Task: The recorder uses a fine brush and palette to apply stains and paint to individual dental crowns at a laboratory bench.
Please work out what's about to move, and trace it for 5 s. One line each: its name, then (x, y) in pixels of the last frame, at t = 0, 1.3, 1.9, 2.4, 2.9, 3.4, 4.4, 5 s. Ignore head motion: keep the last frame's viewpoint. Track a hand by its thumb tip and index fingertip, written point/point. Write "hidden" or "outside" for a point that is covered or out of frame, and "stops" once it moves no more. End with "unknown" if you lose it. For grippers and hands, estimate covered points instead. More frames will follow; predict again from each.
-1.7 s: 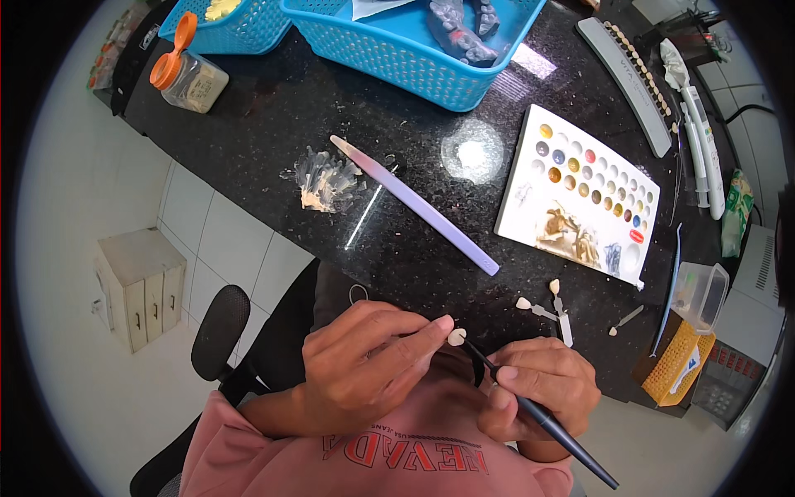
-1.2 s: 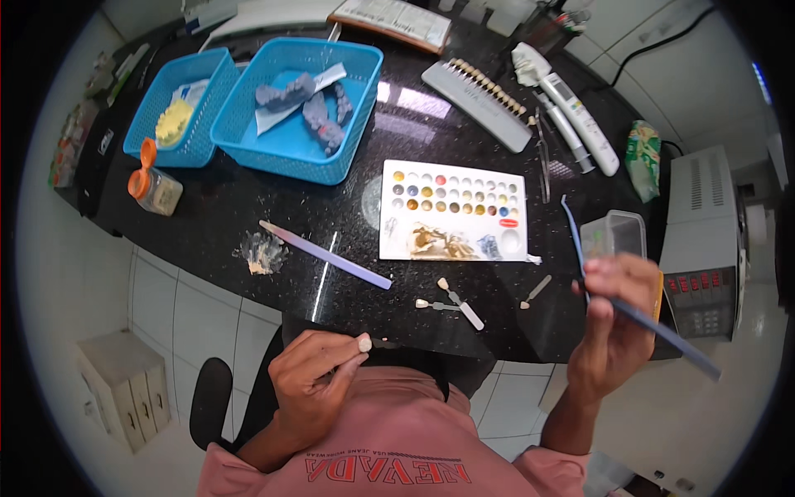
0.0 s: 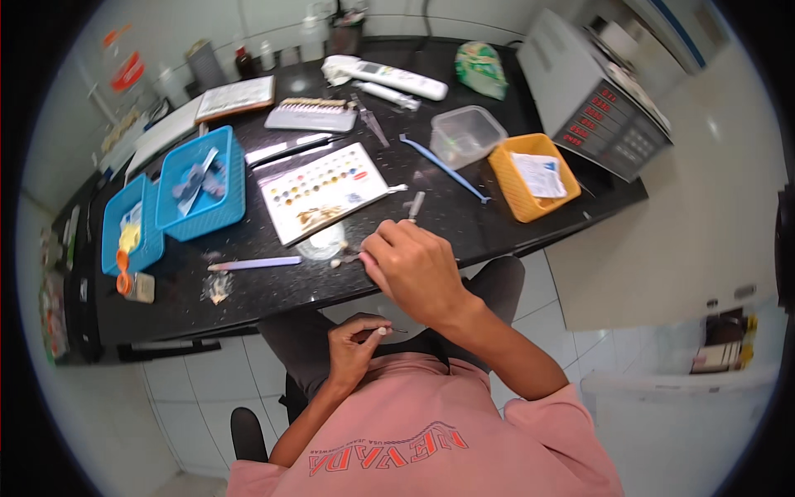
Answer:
dark-handled fine brush: (292, 153) (292, 153) (292, 153) (292, 153) (292, 153) (288, 147) (465, 404) (487, 360)
dental crown clamped in metal forceps: (383, 331) (531, 342) (542, 345) (508, 369) (408, 357) (358, 329) (355, 293) (373, 350)
pair of tooth shade tabs: (353, 256) (568, 318) (576, 316) (546, 268) (447, 225) stops
left hand: (385, 329)/(389, 323) (540, 328)/(538, 324) (552, 330)/(551, 327) (514, 355)/(521, 347) (427, 351)/(426, 338) (374, 346)/(370, 324) (370, 321)/(372, 304) (389, 367)/(386, 348)
right hand: (377, 258)/(387, 256) (562, 320)/(569, 295) (571, 321)/(582, 295) (543, 269)/(548, 255) (433, 178)/(438, 161) (326, 131)/(324, 130) (418, 398)/(417, 388) (433, 366)/(446, 329)

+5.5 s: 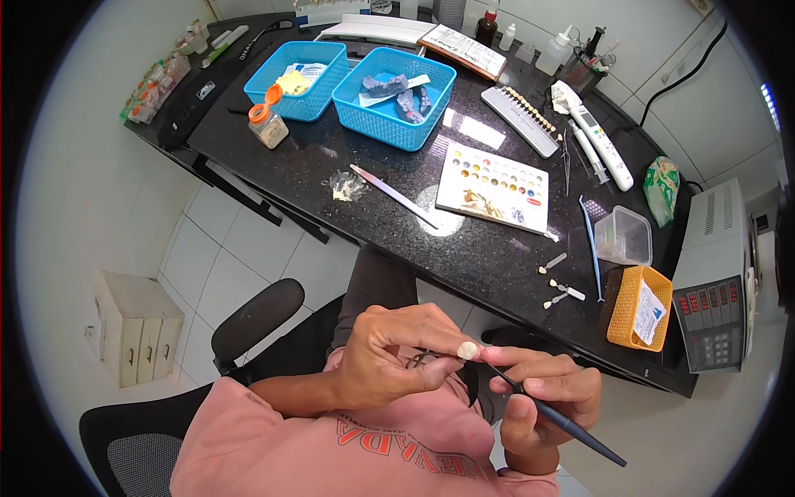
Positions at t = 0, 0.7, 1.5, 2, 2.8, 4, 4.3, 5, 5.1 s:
dark-handled fine brush: (559, 420) (551, 422) (505, 451) (540, 423) (525, 413) (541, 409) (585, 252) (515, 123) (510, 125)
dental crown clamped in metal forceps: (467, 352) (469, 352) (460, 328) (459, 332) (460, 333) (451, 338) (422, 310) (383, 312) (385, 313)
left hand: (454, 366)/(475, 350) (457, 365)/(470, 353) (454, 355)/(471, 344) (454, 358)/(470, 339) (450, 363)/(461, 344) (446, 359)/(462, 340) (412, 321)/(424, 312) (377, 309)/(365, 299) (378, 310)/(366, 299)
right hand: (499, 394)/(537, 375) (486, 392)/(527, 379) (444, 431)/(471, 416) (486, 395)/(517, 386) (476, 375)/(506, 368) (498, 389)/(523, 365) (565, 263)/(571, 248) (493, 163)/(496, 156) (487, 166)/(489, 157)

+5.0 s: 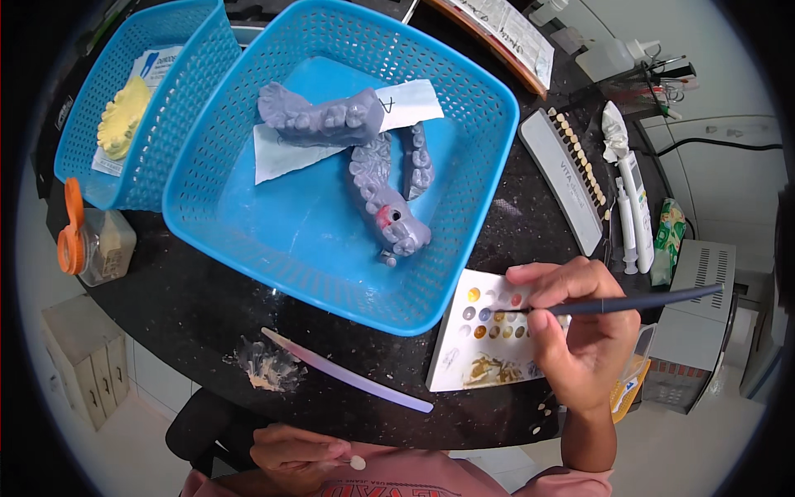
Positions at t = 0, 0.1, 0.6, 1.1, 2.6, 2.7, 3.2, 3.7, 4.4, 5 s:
dark-handled fine brush: (611, 304) (606, 320) (587, 352) (606, 309) (601, 312) (600, 312) (606, 303) (615, 295) (604, 300) (616, 340)
right hand: (530, 313)/(538, 303) (521, 328)/(531, 315) (499, 344)/(510, 331) (532, 309)/(545, 296) (520, 306)/(535, 291) (522, 307)/(536, 292) (533, 307)/(546, 295) (546, 295)/(555, 285) (522, 302)/(532, 289) (571, 346)/(583, 328)

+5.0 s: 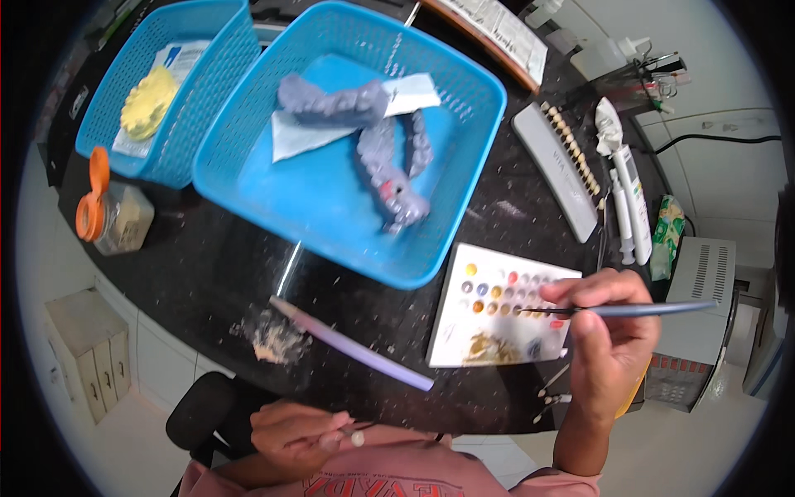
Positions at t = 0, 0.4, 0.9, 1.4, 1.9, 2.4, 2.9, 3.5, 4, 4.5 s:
dark-handled fine brush: (621, 311) (513, 446) (491, 444) (485, 447) (479, 448) (480, 449) (480, 451) (481, 453) (479, 453) hidden
dental crown clamped in metal forceps: (356, 437) (379, 425) (380, 429) (386, 433) (387, 435) (388, 436) (390, 436) (392, 438) (380, 437) (372, 434)
left hand: (344, 427)/(339, 415) (360, 417)/(357, 406) (359, 419)/(358, 410) (356, 418)/(362, 414) (363, 425)/(362, 419) (357, 423)/(364, 418) (369, 432)/(361, 421) (370, 434)/(362, 423) (363, 423)/(358, 416) (356, 417)/(353, 413)
right hand: (576, 317)/(587, 300) (477, 449)/(486, 429) (433, 440)/(447, 426) (431, 445)/(452, 426) (430, 450)/(460, 426) (430, 452)/(459, 427) (429, 457)/(461, 431) stops

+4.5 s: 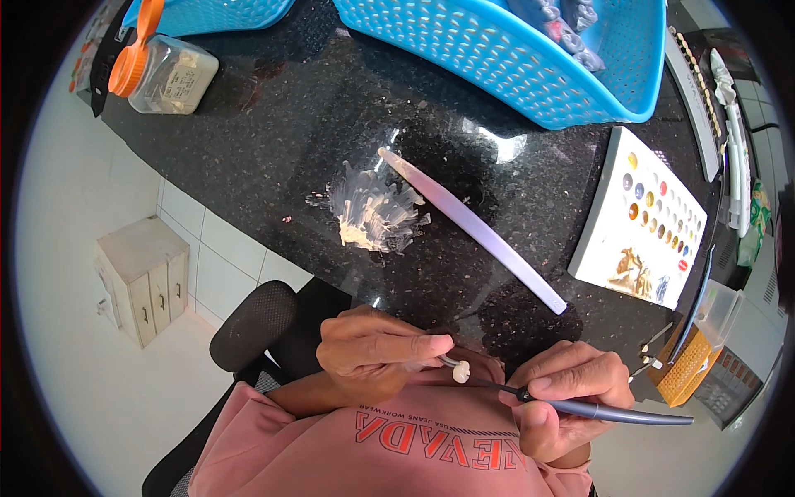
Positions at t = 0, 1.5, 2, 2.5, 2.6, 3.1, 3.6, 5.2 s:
dark-handled fine brush: hidden (593, 415) (602, 418) (569, 424) (559, 426) (539, 435) (539, 436) (531, 440)
dental crown clamped in metal forceps: (461, 370) (466, 372) (446, 362) (433, 349) (434, 346) (439, 357) (440, 361) (443, 364)

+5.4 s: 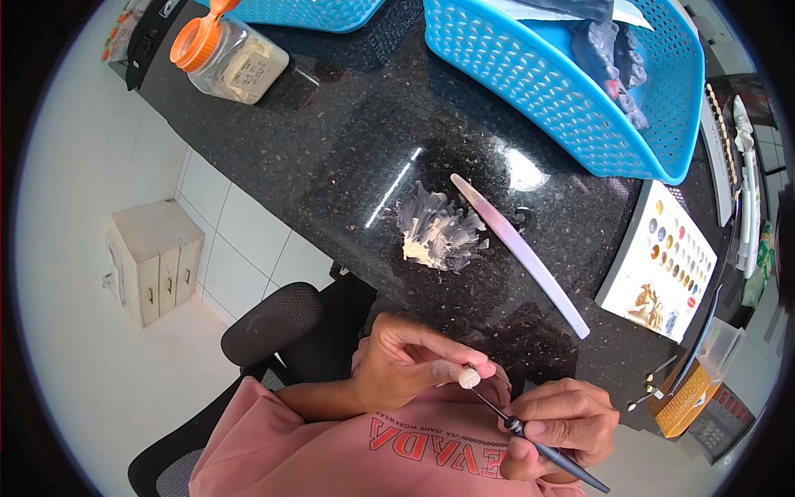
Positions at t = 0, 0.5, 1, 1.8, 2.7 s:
dark-handled fine brush: (548, 452) (546, 454) (574, 454) (705, 173) (765, 337)
dental crown clamped in metal forceps: (468, 378) (473, 379) (478, 380) (441, 340) (639, 435)
right hand: (499, 439)/(538, 426) (496, 442)/(531, 425) (534, 467)/(581, 438) (713, 218)/(711, 210) (680, 394)/(689, 391)

